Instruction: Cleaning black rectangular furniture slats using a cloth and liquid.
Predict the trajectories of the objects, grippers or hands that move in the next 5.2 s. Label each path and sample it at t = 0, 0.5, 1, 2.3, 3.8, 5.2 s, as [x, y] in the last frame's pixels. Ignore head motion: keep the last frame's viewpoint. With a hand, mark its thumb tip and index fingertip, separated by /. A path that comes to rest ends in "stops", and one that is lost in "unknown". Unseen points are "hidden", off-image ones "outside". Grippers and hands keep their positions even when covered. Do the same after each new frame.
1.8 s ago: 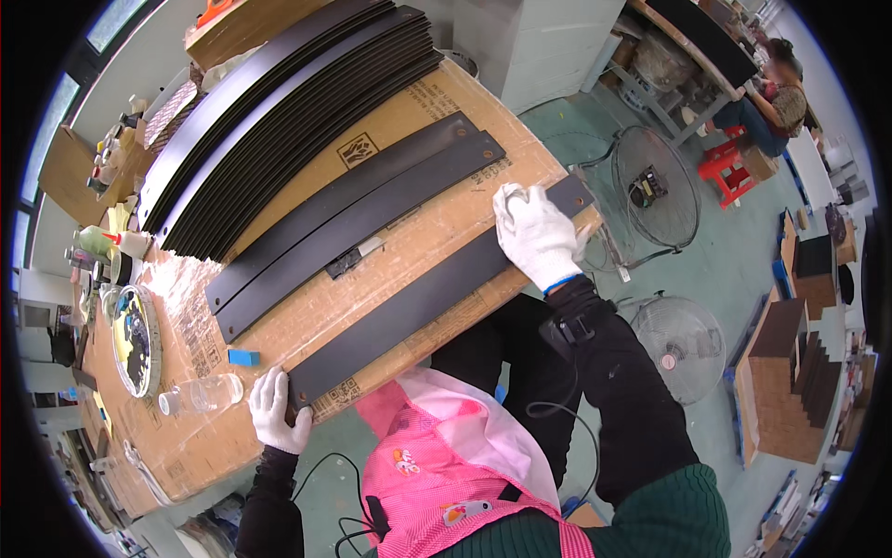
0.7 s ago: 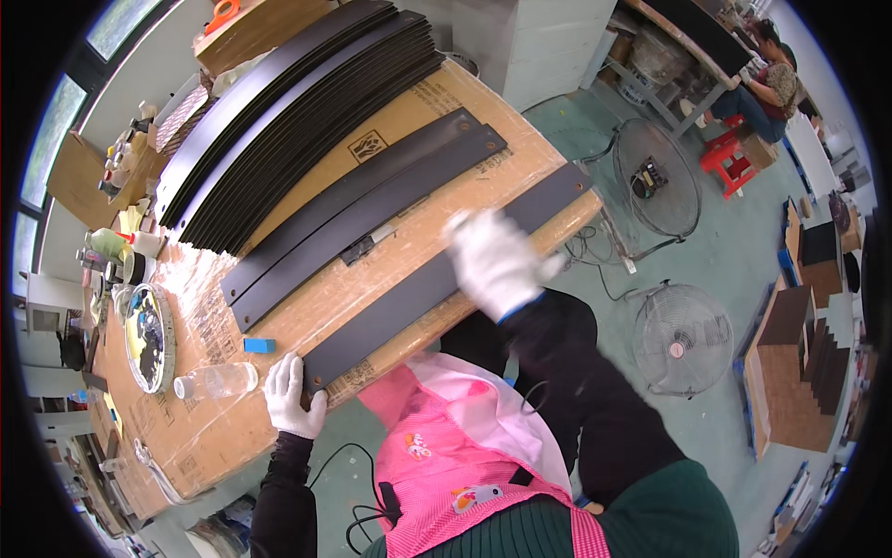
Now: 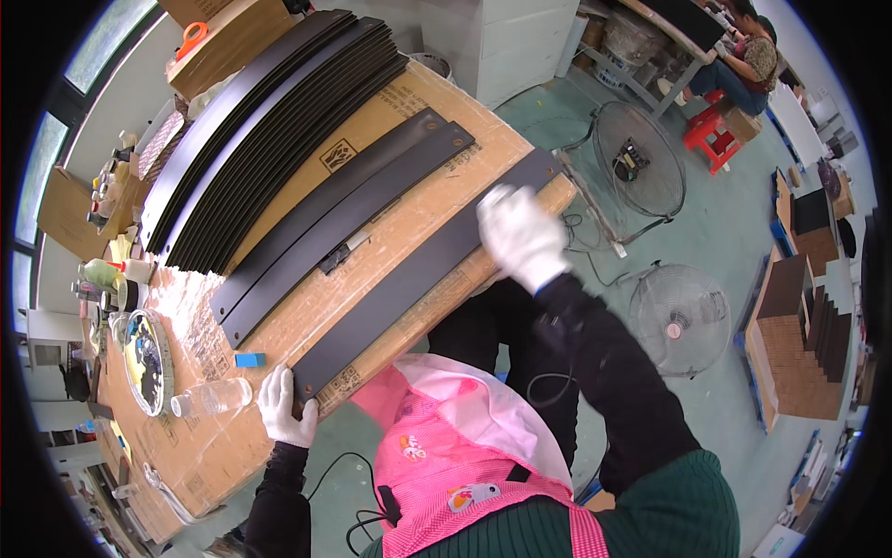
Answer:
black rectangular slat: [422, 271] [436, 266] [482, 301] [428, 348] [405, 362] [447, 314]
white cleaning cloth: [498, 204] [591, 303] [401, 451] [474, 267] [340, 427] [517, 164]
left hand: [308, 404]/[288, 370] [334, 390]/[312, 354] [406, 414]/[432, 384] [341, 407]/[394, 434] [330, 435]/[363, 405] [321, 414]/[361, 426]
right hand: [507, 219]/[508, 200] [597, 271]/[599, 269] [422, 462]/[401, 451] [485, 270]/[478, 254] [357, 420]/[348, 406] [504, 185]/[511, 166]

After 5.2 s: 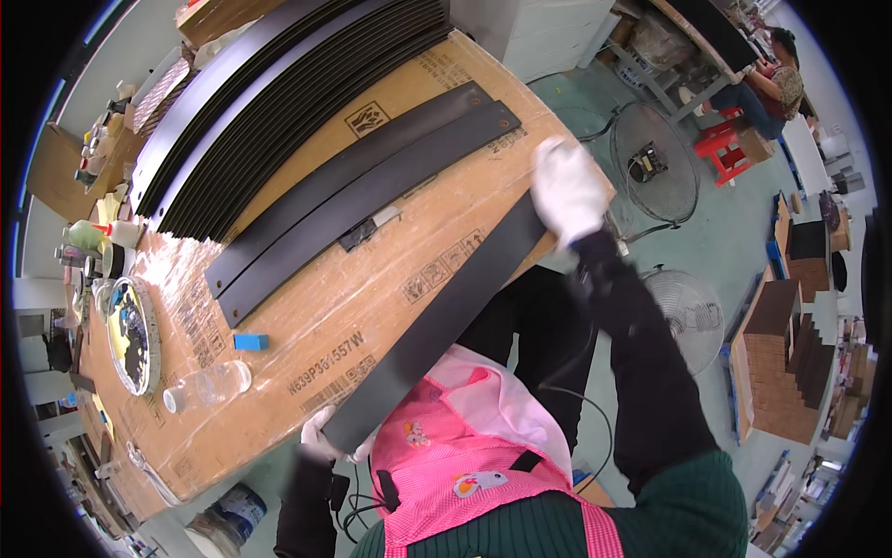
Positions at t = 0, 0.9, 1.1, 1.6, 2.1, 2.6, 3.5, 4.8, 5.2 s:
black rectangular slat: [460, 301] [470, 286] [452, 299] [452, 292] [458, 285] [453, 280] [452, 279] [441, 305] [452, 290]
white cleaning cloth: [552, 153] [581, 129] [476, 231] [515, 206] [548, 181] [561, 171] [583, 147] [521, 150] [317, 416]
left hand: [323, 403]/[365, 416] [320, 397]/[368, 408] [316, 402]/[364, 410] [315, 402]/[361, 409] [313, 396]/[360, 405] [316, 395]/[359, 404] [322, 390]/[359, 406] [325, 393]/[362, 404] [307, 376]/[332, 363]
right hand: [536, 173]/[545, 154] [571, 139]/[581, 124] [488, 235]/[487, 217] [520, 219]/[519, 207] [539, 200]/[543, 189] [557, 184]/[558, 169] [575, 154]/[589, 145] [515, 159]/[524, 147] [329, 421]/[318, 407]

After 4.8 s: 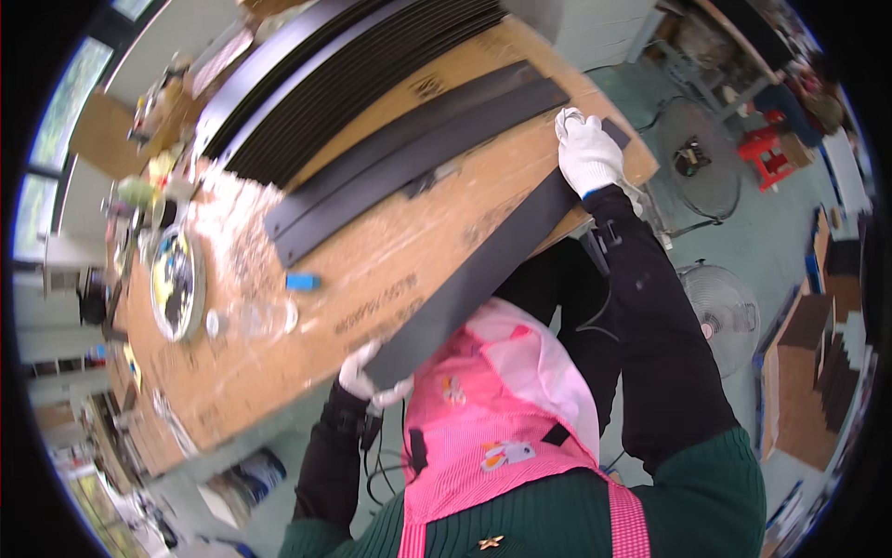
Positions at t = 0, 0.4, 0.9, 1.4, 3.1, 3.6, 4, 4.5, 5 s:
black rectangular slat: [491, 265] [501, 253] [509, 247] [515, 241] [479, 279] [491, 266] [507, 248] [525, 250] [500, 255]
white cleaning cloth: [570, 126] [357, 364] [576, 133] [645, 113] [502, 227] [566, 188] [372, 363] [649, 117] [641, 255]
left hand: [368, 342]/[403, 356] [352, 327]/[377, 317] [370, 336]/[417, 350] [370, 339]/[416, 353] [373, 326]/[408, 333] [387, 315]/[429, 336] [377, 362]/[392, 346] [382, 344]/[436, 368] [403, 355]/[339, 288]
right hand: [565, 133]/[572, 123] [369, 370]/[359, 355] [562, 138]/[578, 122] [623, 107]/[639, 113] [502, 240]/[503, 228] [574, 191]/[566, 184] [384, 367]/[378, 355] [633, 112]/[649, 115] [654, 204]/[656, 202]

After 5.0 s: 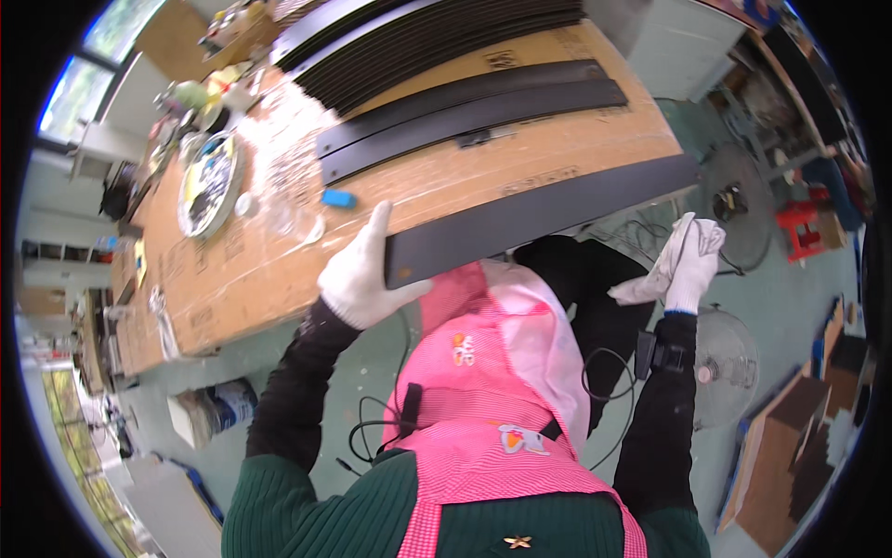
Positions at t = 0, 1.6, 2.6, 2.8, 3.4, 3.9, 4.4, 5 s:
black rectangular slat: [537, 212] [538, 241] [470, 286] [448, 317] [446, 290] [441, 302] [452, 269] [491, 158]
white cleaning cloth: [663, 265] [553, 286] [471, 329] [535, 212] [631, 197] [539, 165] [564, 235] [487, 140]
left hand: [419, 285]/[380, 201] [408, 375]/[389, 324] [429, 380]/[440, 324] [425, 395]/[426, 331] [416, 349]/[395, 296] [425, 347]/[405, 299] [436, 337]/[410, 280] [449, 219]/[412, 140]
right hand: [685, 218]/[688, 219] [570, 275]/[549, 274] [444, 347]/[446, 328] [509, 235]/[513, 208] [650, 157]/[647, 161] [525, 161]/[531, 151] [597, 192]/[563, 186] [550, 73]/[539, 43]

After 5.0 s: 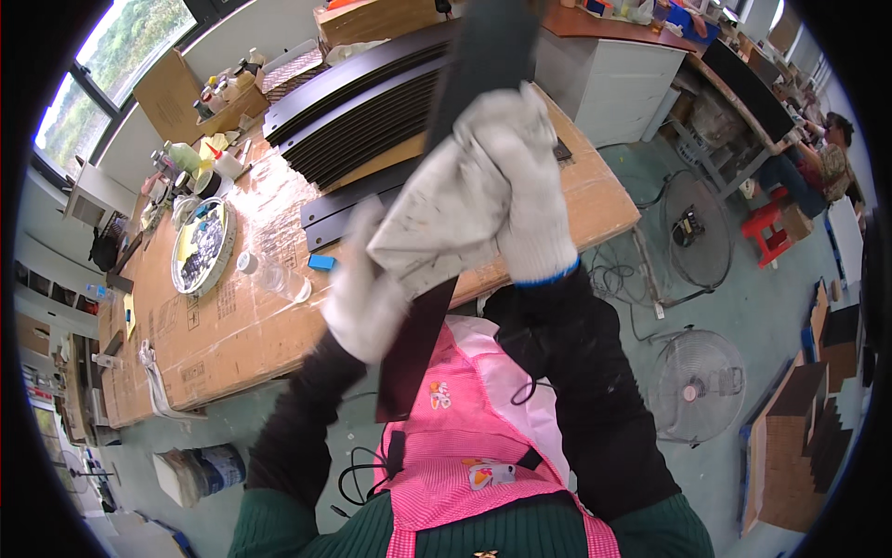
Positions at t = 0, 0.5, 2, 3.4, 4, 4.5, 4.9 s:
black rectangular slat: [453, 209] [293, 256] [340, 74] [422, 438] [423, 443] [416, 441] [363, 317]
white cleaning cloth: [449, 195] [445, 382] [526, 193] [513, 196] stops
small blue block: [322, 262] [322, 262] [322, 262] [442, 298] [433, 301] [471, 314] [554, 288]
left hand: [424, 262]/[393, 200] [192, 148]/[249, 114] [244, 110]/[272, 88] [386, 458]/[420, 479] [391, 466]/[422, 474] [381, 460]/[417, 477] [349, 312]/[380, 341]
right hand: [491, 139]/[483, 116] [419, 381]/[432, 364] [546, 195]/[557, 194] [461, 305]/[455, 276] [451, 306]/[444, 279] [487, 324]/[477, 297] [565, 288]/[556, 281]

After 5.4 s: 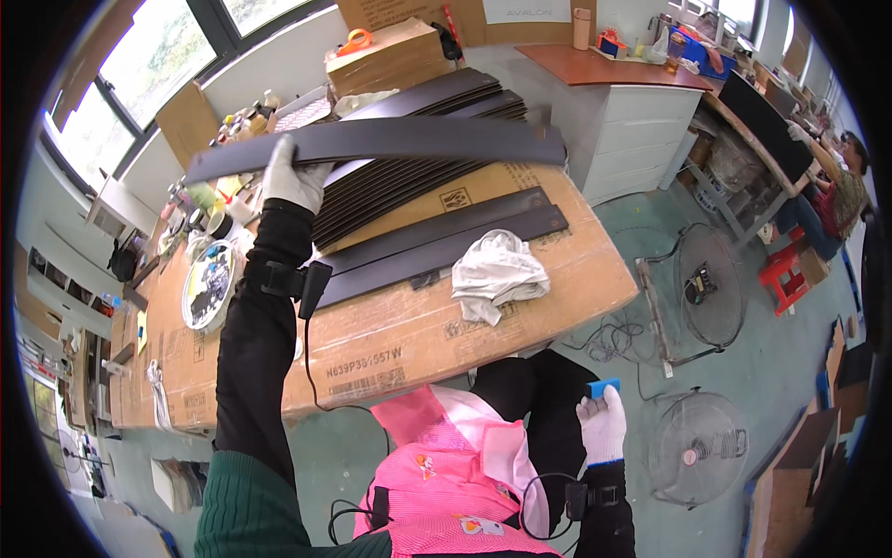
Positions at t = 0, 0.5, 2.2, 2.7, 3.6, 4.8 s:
black rectangular slat: [376, 138] [367, 122] hidden hidden hidden hidden
black rectangular slat: [439, 257] [439, 257] [439, 257] [429, 274] [483, 281] [482, 351]
white cleaning cloth: [498, 275] [498, 275] [498, 275] [498, 275] [576, 417] [604, 264]
small blue block: [604, 389] [613, 380] [512, 194] [460, 189] stops
left hand: [285, 137]/[302, 133] [287, 69]/[299, 75] [433, 262]/[415, 220] [381, 302]/[367, 273] [447, 312]/[432, 274] [359, 395]/[347, 357]
right hand: [610, 388]/[605, 391] [618, 382]/[611, 383] [513, 209]/[521, 204] [450, 263]/[474, 232] [621, 402]/[603, 385] [604, 261]/[609, 255]

